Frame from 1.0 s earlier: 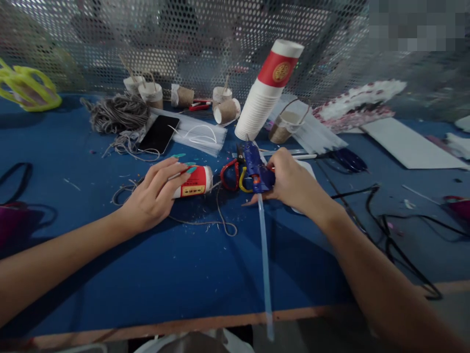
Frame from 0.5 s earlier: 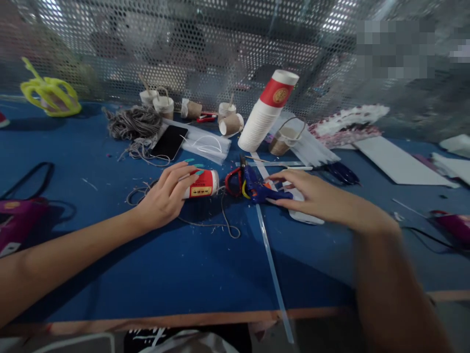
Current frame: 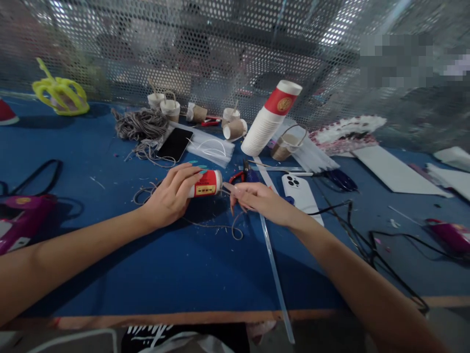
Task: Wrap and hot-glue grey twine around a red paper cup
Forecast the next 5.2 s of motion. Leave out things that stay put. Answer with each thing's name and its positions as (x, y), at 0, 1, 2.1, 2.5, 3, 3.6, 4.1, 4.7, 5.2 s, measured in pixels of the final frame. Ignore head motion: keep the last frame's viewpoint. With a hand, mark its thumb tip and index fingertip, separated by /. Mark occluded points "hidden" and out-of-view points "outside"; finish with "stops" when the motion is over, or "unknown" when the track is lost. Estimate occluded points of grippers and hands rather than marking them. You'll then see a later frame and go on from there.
red and white paper cup: (203, 183) (207, 191) (208, 192) (208, 192) (208, 193) (208, 193) (207, 194) (197, 176) (200, 182)
strand of grey twine: (236, 222) (240, 213) (239, 217) (239, 218) (239, 219) (239, 219) (238, 219) (221, 214) (222, 214)
left hand: (190, 191)/(203, 175) (191, 194)/(210, 181) (186, 194)/(210, 184) (185, 194)/(211, 185) (186, 194)/(210, 186) (187, 195)/(209, 187) (185, 195)/(208, 187) (191, 185)/(193, 164) (193, 189)/(200, 170)
right hand: (228, 190)/(235, 206) (221, 171)/(235, 181) (218, 173)/(233, 180) (217, 175)/(230, 183) (216, 178)/(231, 185) (216, 179)/(231, 186) (217, 175)/(233, 182) (224, 157)/(227, 160) (220, 178)/(225, 179)

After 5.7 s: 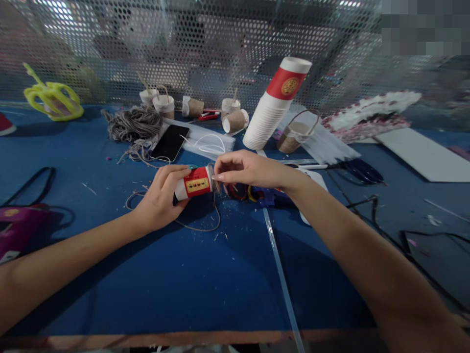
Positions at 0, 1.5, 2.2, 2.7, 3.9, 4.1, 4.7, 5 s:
blue hot glue gun: (264, 195) (264, 195) (264, 195) (264, 195) (297, 176) (282, 199) (271, 208) (270, 208)
strand of grey twine: (219, 219) (215, 219) (223, 211) (232, 222) stops
left hand: (186, 191)/(191, 171) (195, 198)/(194, 172) (185, 193)/(197, 178) (182, 191)/(193, 173) (183, 192)/(200, 175) (186, 193)/(201, 176) (186, 193)/(203, 179) (187, 194)/(202, 180)
right hand: (215, 179)/(219, 181) (236, 192)/(239, 170) (227, 195)/(220, 179) (272, 219)/(276, 206) (274, 186)/(270, 181) (257, 205)/(261, 203) (247, 212)/(256, 217) (247, 212)/(256, 218)

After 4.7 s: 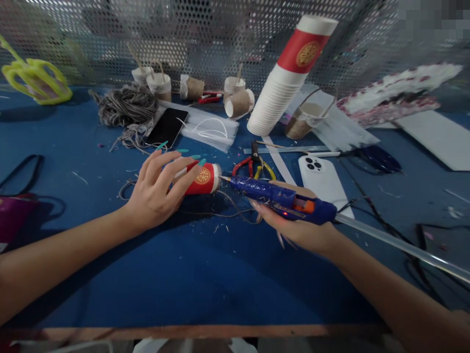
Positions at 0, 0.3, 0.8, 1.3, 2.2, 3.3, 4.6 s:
left hand: (185, 183)/(203, 166) (185, 184)/(202, 167) (185, 182)/(200, 170) (185, 182)/(200, 172) (184, 182)/(201, 167) (182, 181)/(200, 166) (185, 184)/(198, 185)
right hand: (251, 203)/(261, 209) (252, 202)/(262, 209) (254, 201)/(267, 208) (256, 203)/(267, 210) (258, 206)/(269, 214) (257, 213)/(270, 218) (262, 209)/(277, 215)

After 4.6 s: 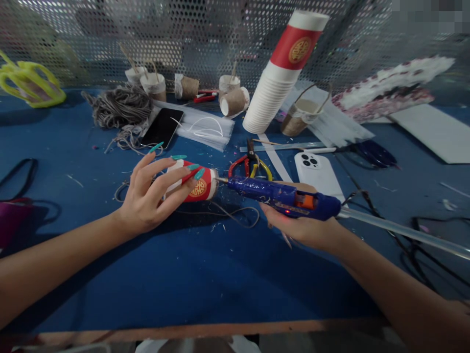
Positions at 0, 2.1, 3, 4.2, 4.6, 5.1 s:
red and white paper cup: (193, 182) (190, 177) (187, 174) (190, 178) stops
blue hot glue gun: (283, 196) hidden (259, 186) stops
strand of grey twine: (232, 214) (232, 214) (232, 214) (227, 198) stops
left hand: (181, 184)/(193, 185) (175, 182)/(191, 172) (170, 180)/(188, 164) (176, 183)/(190, 163) stops

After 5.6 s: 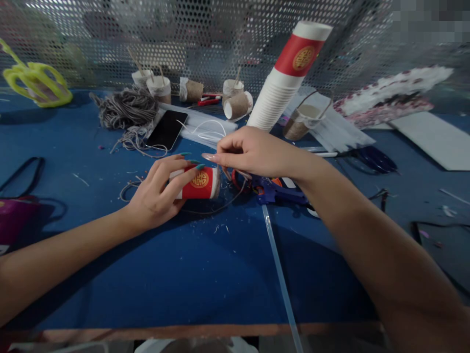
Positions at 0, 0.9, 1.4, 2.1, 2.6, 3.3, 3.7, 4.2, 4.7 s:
strand of grey twine: (233, 200) (234, 200) (234, 199) (234, 198) (233, 197) (232, 194) (235, 188) (236, 186) (237, 184)
left hand: (183, 186)/(199, 168) (184, 187)/(198, 171) (184, 186)/(197, 173) (185, 189)/(196, 178) (185, 190)/(194, 181) (185, 192)/(191, 186) (187, 190)/(200, 177) (194, 192)/(200, 164) (194, 194)/(202, 166)
right hand: (206, 158)/(235, 169) (205, 159)/(233, 169) (207, 163)/(232, 170) (203, 166)/(232, 169) (201, 168)/(226, 173) (202, 166)/(227, 173) (206, 163)/(228, 169) (217, 161)/(235, 165) (218, 154)/(228, 160)

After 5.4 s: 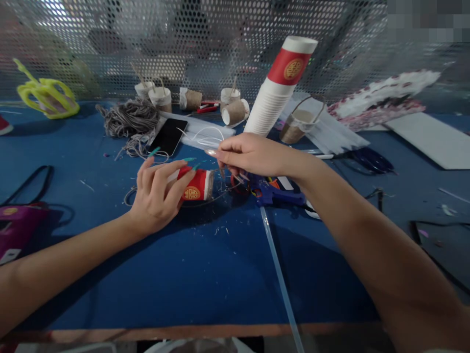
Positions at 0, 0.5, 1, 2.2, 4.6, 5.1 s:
blue hot glue gun: (261, 190) (261, 190) (261, 190) (293, 163) (278, 190) (278, 192)
strand of grey twine: (223, 193) (220, 203) (235, 217) stops
left hand: (183, 185)/(193, 171) (192, 189)/(193, 169) (187, 184)/(192, 167) (195, 189)/(193, 164) (191, 191)/(208, 187) (188, 191)/(206, 183)
right hand: (206, 155)/(227, 168) (219, 201)/(233, 209) (306, 224)/(299, 207) (279, 171)/(285, 165) (259, 200)/(275, 204) (259, 201)/(267, 207)

